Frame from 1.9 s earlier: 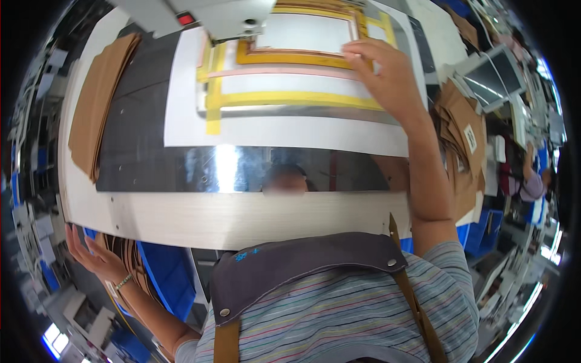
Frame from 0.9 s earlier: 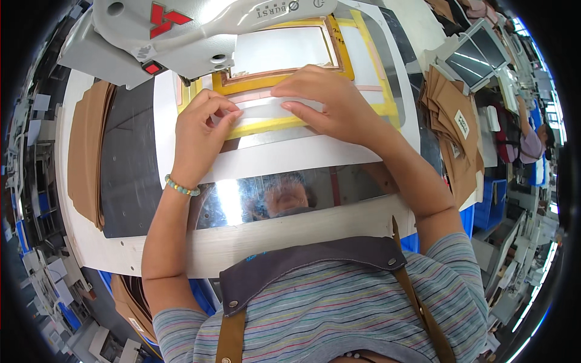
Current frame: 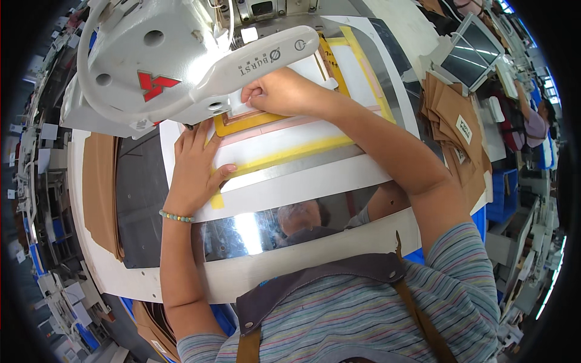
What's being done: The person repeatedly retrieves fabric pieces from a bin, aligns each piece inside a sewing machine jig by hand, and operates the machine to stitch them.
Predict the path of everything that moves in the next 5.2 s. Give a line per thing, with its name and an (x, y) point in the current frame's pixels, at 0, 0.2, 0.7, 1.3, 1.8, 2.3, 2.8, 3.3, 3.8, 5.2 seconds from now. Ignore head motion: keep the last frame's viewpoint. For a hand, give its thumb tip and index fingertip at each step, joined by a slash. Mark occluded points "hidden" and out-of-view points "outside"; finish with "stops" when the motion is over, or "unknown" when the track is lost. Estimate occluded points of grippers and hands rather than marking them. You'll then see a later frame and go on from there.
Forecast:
brown fabric panel: (99, 191) (99, 191) (99, 191) (99, 191) (99, 191) (99, 191) (99, 191) (97, 191) (101, 193) (142, 185)
thin white backing strip: (247, 105) (244, 108) (284, 97) (280, 95) (262, 105) hidden hidden hidden hidden hidden
left hand: (238, 166)/(219, 129) (240, 162)/(222, 128) (232, 157)/(217, 129) (232, 155)/(220, 128) (237, 151)/(226, 123) (207, 140)/(191, 116) (116, 166)/(115, 162) (113, 162)/(113, 163) (126, 167)/(125, 167) (175, 216)/(174, 199)
right hand: (253, 103)/(248, 103) (247, 105)/(243, 105) (320, 87)/(320, 86) (330, 88)/(333, 93) (278, 103)/(272, 111) (285, 97)/(271, 99) (307, 103)/(298, 107) (300, 106)/(292, 108) (305, 109)/(297, 112) (214, 176)/(209, 175)

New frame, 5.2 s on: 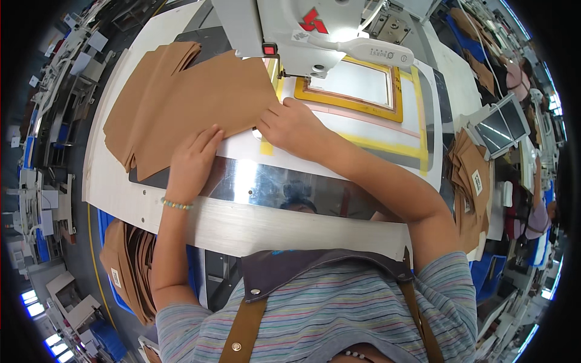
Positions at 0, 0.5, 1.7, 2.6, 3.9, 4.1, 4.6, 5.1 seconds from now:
brown fabric panel: (202, 104) (243, 95) (363, 90) (351, 88) (356, 91) stops
brown fabric pocket piece with white label: (475, 181) (475, 181) (475, 181) (475, 181) (366, 77) (331, 78) (327, 81) (327, 83)
left hand: (211, 150)/(219, 134) (167, 150)/(169, 140) (259, 119)/(270, 96) (260, 117)/(269, 97) (254, 113)/(264, 92) (255, 103)/(266, 83) (295, 76)/(306, 65) (297, 74)/(308, 60)
right hand: (270, 129)/(267, 126) (320, 122)/(319, 120) (401, 150)/(411, 128) (408, 151)/(414, 131) (377, 75)/(371, 73) (343, 75)/(338, 75) (340, 76)/(332, 73) (332, 81)/(326, 77)

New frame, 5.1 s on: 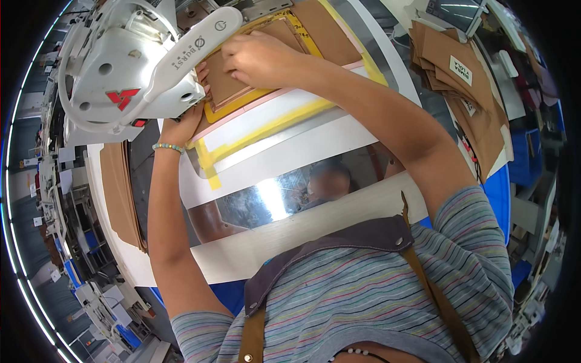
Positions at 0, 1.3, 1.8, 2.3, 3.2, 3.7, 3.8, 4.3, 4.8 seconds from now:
brown fabric pocket piece with white label: (238, 77) (245, 66) (255, 60) (256, 83) (248, 114) (241, 118) (242, 119) (226, 128) (226, 130)
left hand: (208, 91)/(208, 70) (180, 88)/(179, 74) (200, 94)/(196, 79) (194, 104)/(193, 88) (213, 147)/(216, 128) (229, 142)/(216, 119) (229, 143)/(217, 119) (211, 152)/(207, 125) (211, 149)/(205, 124)
right hand: (239, 73)/(232, 73) (231, 101)/(214, 105) (235, 95)/(225, 97) (237, 87)/(223, 90) (271, 87)/(258, 81) (305, 86)/(278, 73) (307, 86)/(279, 72) (283, 95)/(256, 80) (280, 102)/(258, 88)

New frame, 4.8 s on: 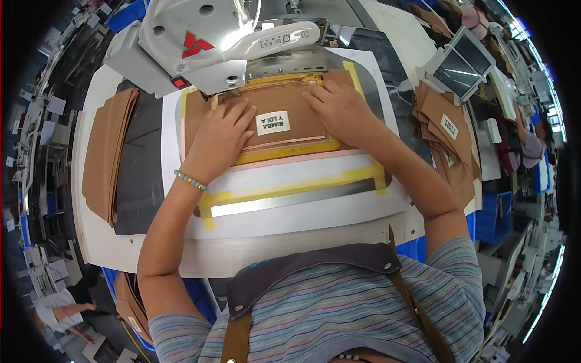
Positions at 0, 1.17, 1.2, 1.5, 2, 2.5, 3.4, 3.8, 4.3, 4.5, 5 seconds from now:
brown fabric pocket piece with white label: (272, 120) (340, 107) (341, 106) (355, 104) (340, 110) (312, 108) (284, 87) (278, 82) (290, 86) stops
left hand: (248, 132)/(253, 108) (290, 122)/(298, 102) (291, 121)/(299, 102) (285, 119)/(292, 101) (275, 151)/(285, 130) (271, 152)/(282, 133) (254, 121)/(266, 111) (246, 105)/(256, 94) (162, 119)/(158, 105) (157, 129)/(150, 118) (179, 118)/(178, 109)
right hand: (319, 114)/(309, 97) (316, 112)/(305, 99) (316, 111)/(305, 98) (335, 118)/(320, 104) (314, 132)/(295, 122) (308, 147)/(296, 142) (291, 130)/(276, 122) (317, 114)/(299, 99) (318, 114)/(305, 105) (317, 112)/(303, 102) (305, 129)/(294, 119)

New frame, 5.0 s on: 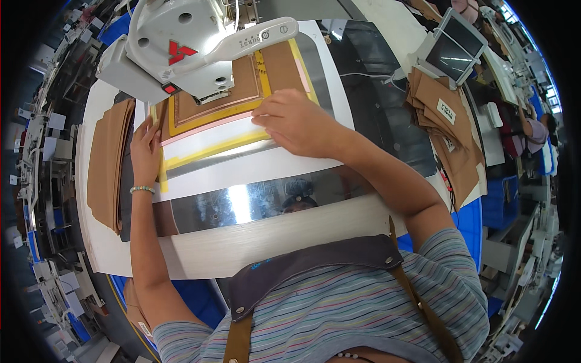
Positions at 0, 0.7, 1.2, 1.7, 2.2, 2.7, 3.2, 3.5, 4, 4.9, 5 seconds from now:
brown fabric panel: (227, 91) (284, 75) (145, 124) (127, 305) (141, 314) stops
brown fabric pocket piece with white label: (216, 93) (281, 73) (159, 114) (135, 306) (140, 322) stops
thin white backing strip: hidden hidden hidden hidden hidden hidden (259, 128) (266, 124) (264, 134) (269, 76) (265, 82)
left hand: (157, 132)/(156, 123) (210, 92)/(206, 86) (109, 138)/(111, 126) (129, 343)/(124, 338) (142, 339)/(136, 344) (117, 257)/(103, 254) (256, 141)/(248, 132) (252, 135)/(249, 133) (260, 147)/(255, 132) (223, 131)/(217, 114) (232, 136)/(222, 113)
right hand: (270, 132)/(257, 123) (277, 141)/(267, 130) (280, 140)/(267, 129) (287, 135)/(270, 123) (284, 137)/(266, 125) (278, 137)/(262, 126) (282, 134)/(271, 130) (276, 121)/(267, 111) (270, 135)/(264, 125) (272, 66)/(273, 66) (267, 79)/(267, 78)

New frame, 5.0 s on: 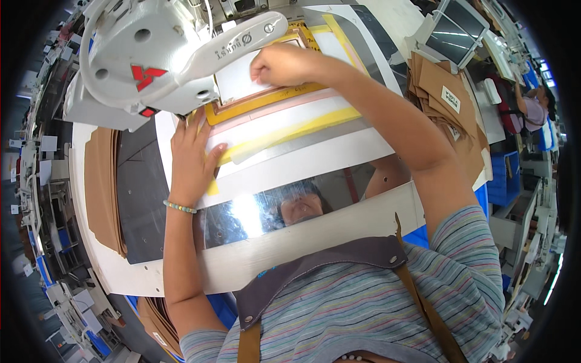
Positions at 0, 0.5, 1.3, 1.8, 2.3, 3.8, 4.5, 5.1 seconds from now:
brown fabric panel: (103, 189) (103, 189) (103, 189) (103, 189) (103, 189) (143, 169) (151, 169) (261, 72)
thin white backing strip: (252, 82) (241, 89) (271, 84) (259, 79) (249, 84) hidden hidden hidden
left hand: (223, 145)/(210, 120) (224, 144)/(210, 121) (221, 142)/(209, 118) (218, 143)/(210, 119) (221, 139)/(211, 120) (171, 196)/(169, 186) (144, 246)/(138, 235) (182, 145)/(186, 126)
right hand: (254, 78)/(254, 77) (244, 90)/(240, 85) (315, 72)/(312, 76) (273, 61)/(274, 71) (248, 90)/(244, 96) (239, 163)/(223, 159) (212, 150)/(212, 150) (355, 91)/(357, 92)

